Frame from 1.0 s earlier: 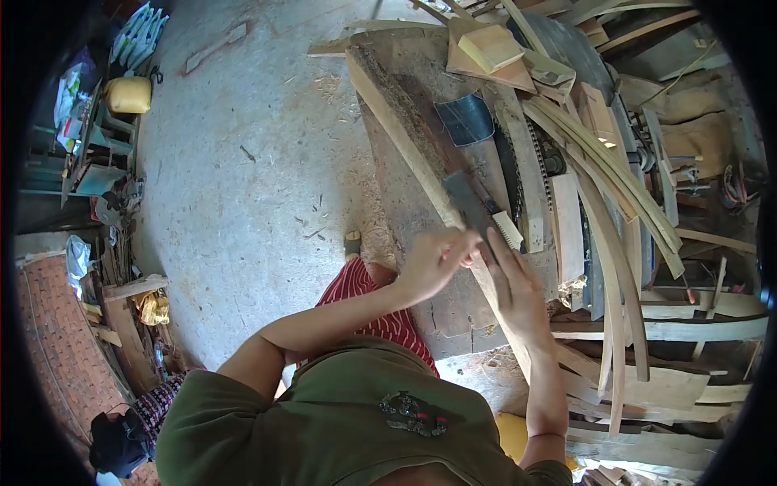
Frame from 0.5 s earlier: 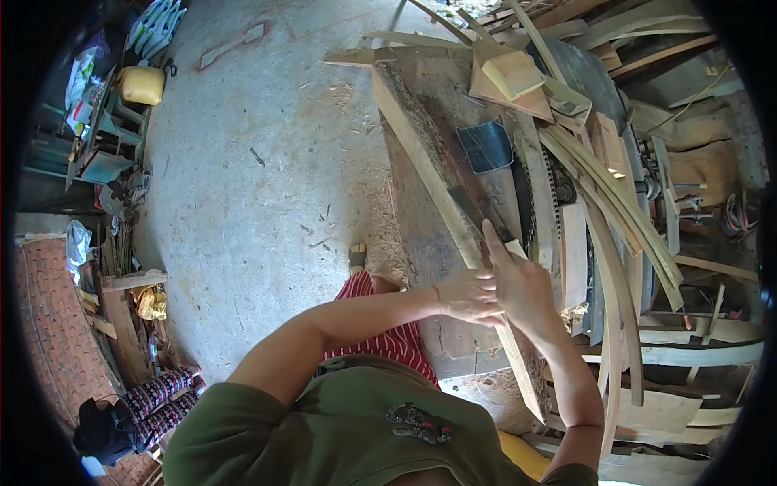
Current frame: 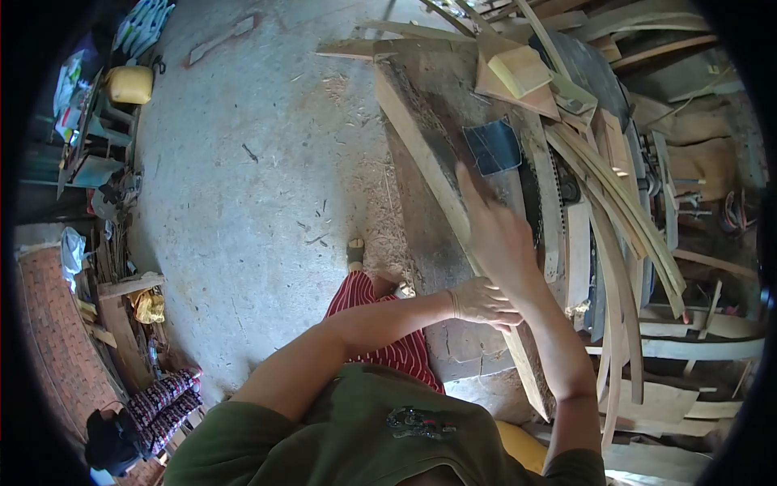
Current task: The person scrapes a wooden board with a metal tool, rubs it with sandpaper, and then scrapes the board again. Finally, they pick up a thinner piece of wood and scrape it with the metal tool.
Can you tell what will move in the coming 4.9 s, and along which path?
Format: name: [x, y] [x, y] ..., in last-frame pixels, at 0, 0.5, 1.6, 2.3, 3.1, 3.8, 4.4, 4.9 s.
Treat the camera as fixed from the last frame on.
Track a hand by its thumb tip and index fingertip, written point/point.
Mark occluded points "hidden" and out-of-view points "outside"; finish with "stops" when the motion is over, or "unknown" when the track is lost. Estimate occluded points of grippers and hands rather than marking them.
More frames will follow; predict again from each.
long wooden board with bark edge: [459, 221] [455, 212] [453, 207] [451, 197] [453, 195] [460, 228] [460, 226] [456, 210]
flat metal scraper blade: [450, 168] [422, 120] [428, 120] [403, 78] [404, 73] [476, 187] [481, 184] [450, 135]
left hand: [510, 330]/[516, 311] [509, 330]/[516, 311] [509, 323]/[521, 311] [504, 319]/[520, 306] [507, 320]/[525, 306] [388, 53]/[383, 50] [376, 54]/[381, 52] [371, 57]/[382, 55]
right hand: [480, 217]/[467, 170] [458, 179]/[445, 130] [463, 176]/[450, 128] [437, 128]/[424, 80] [432, 104]/[420, 68] [493, 221]/[486, 186] [494, 216]/[486, 176] [477, 185]/[459, 135]

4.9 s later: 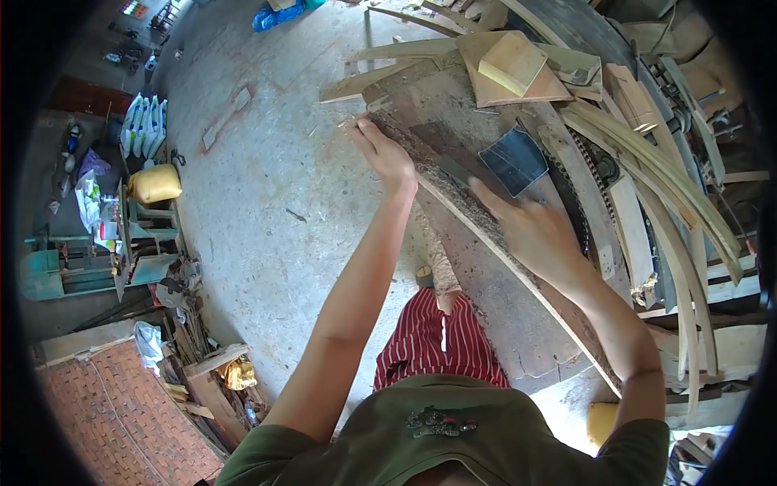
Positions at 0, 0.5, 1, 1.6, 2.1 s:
long wooden board with bark edge: [498, 238] [492, 228] [497, 231] [491, 222] [493, 238]
flat metal scraper blade: [464, 179] [410, 131] [416, 144] [403, 125] [413, 142]
left hand: [359, 123]/[369, 114] [361, 122]/[359, 109] stops
right hand: [506, 220]/[472, 177] [462, 170]/[436, 137] [454, 165]/[433, 137] [438, 149]/[419, 126] [462, 182]/[431, 144]

